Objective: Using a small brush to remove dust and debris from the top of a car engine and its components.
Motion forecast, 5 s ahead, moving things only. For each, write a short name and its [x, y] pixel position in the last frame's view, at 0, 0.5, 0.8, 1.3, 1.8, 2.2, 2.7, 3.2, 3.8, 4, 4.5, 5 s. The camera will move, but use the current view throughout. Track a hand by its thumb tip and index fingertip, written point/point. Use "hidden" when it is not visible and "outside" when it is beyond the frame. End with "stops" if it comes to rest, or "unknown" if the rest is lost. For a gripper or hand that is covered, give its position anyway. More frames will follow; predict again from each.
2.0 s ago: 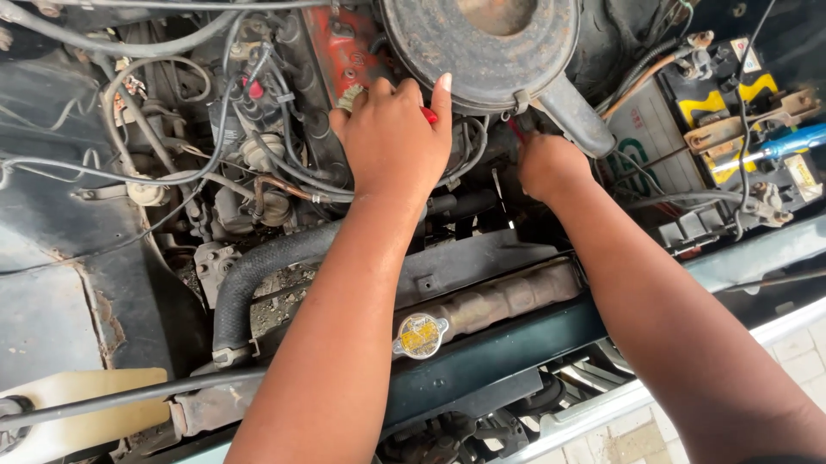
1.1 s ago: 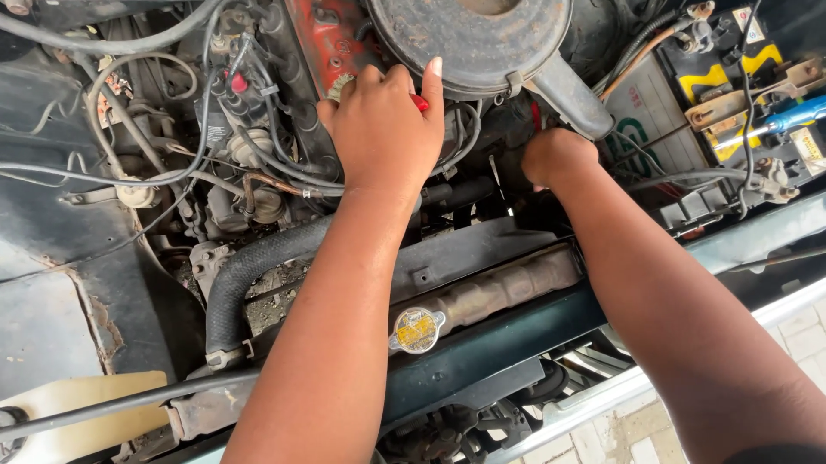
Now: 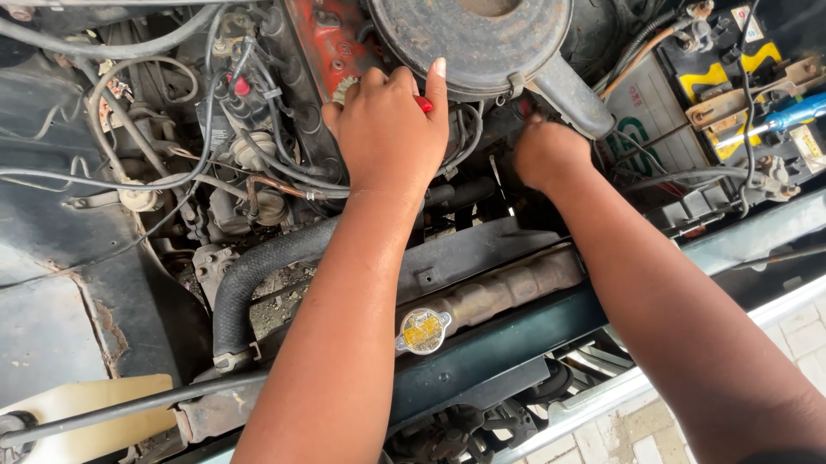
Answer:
flat red-handled brush with dark bristles: [525, 110] [528, 119] [532, 103] [510, 121] [500, 130] [519, 120] [512, 137] [502, 162] [520, 40] [539, 32] [550, 27] [561, 22]
left hand: [437, 67]/[410, 108] [435, 69]/[407, 107] [435, 67]/[408, 109] [434, 66]/[407, 107] [434, 65]/[407, 108] [434, 68]/[407, 113] [437, 66]/[411, 115] [445, 73]/[413, 106] [409, 87]/[403, 98] [432, 73]/[403, 90] [447, 72]/[425, 81] [460, 71]/[424, 63]
right hand: [529, 178]/[539, 144] [535, 171]/[537, 158] [535, 159]/[541, 128] [528, 172]/[522, 145] [526, 173]/[523, 144] [536, 177]/[531, 148] [540, 197]/[537, 201] [535, 157]/[521, 179] [549, 10]/[529, 29] [581, 3]/[560, 67] [583, 66]/[563, 90] [587, 58]/[552, 87]

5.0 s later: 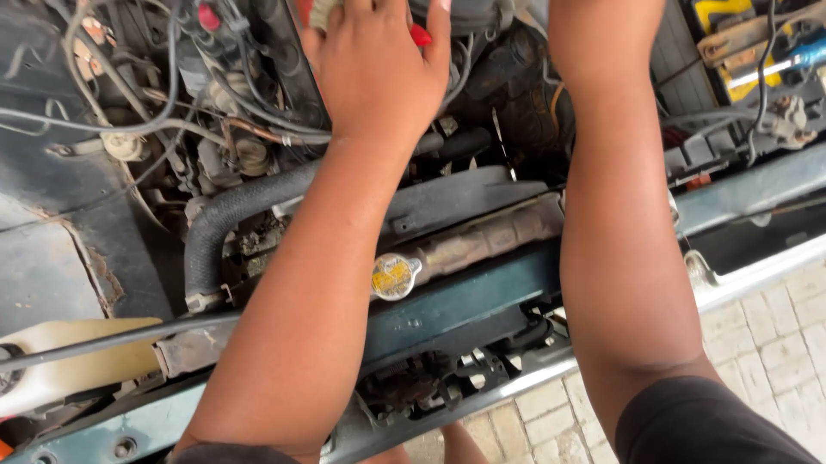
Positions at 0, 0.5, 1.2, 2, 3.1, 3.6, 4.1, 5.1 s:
flat red-handled brush with dark bristles: outside outside outside [456, 39] [416, 15] outside outside hidden
round pale-bristled brush with red-tipped wooden handle: [365, 22] [363, 46] [359, 53] [362, 61] [358, 67] [362, 68] [361, 66] [383, 1]
left hand: [440, 6]/outside [444, 60]/outside [444, 78]/outside [450, 91]/outside [449, 95]/[403, 22] [453, 91]/outside [448, 91]/[389, 1] outside
right hand: outside/[544, 25] outside outside outside/[499, 25] outside/[415, 25] outside outside outside

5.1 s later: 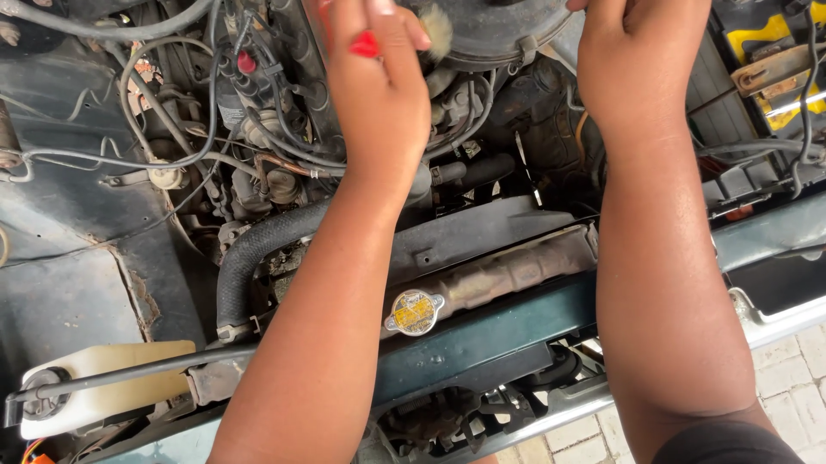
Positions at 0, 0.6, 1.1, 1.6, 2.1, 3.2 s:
flat red-handled brush with dark bristles: hidden [531, 4] [501, 3] [530, 19] [535, 8] [545, 11]
round pale-bristled brush with red-tipped wooden handle: [401, 37] [372, 32] [371, 41] [377, 33] [373, 37] [394, 78]
left hand: [374, 8]/outside [345, 6]/outside [330, 16]/[352, 0] [335, 4]/outside [414, 50]/[423, 6] [422, 121]/[433, 32]
right hand: outside/[576, 8] outside/[556, 38] outside/[529, 25] outside/[588, 31] outside/[563, 40] outside/[583, 32]

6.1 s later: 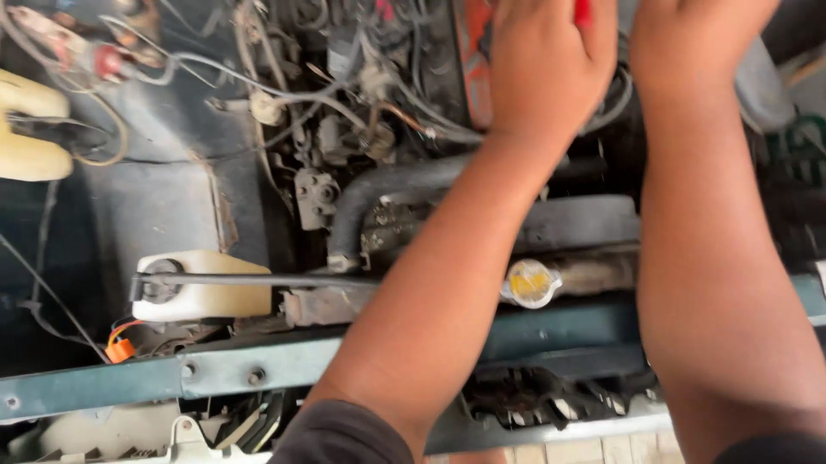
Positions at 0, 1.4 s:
round pale-bristled brush with red-tipped wooden handle: [574, 12] [694, 84]
left hand: outside/[584, 15] [712, 39]/[702, 2]
right hand: [583, 65]/[580, 72] [441, 83]/[432, 70]

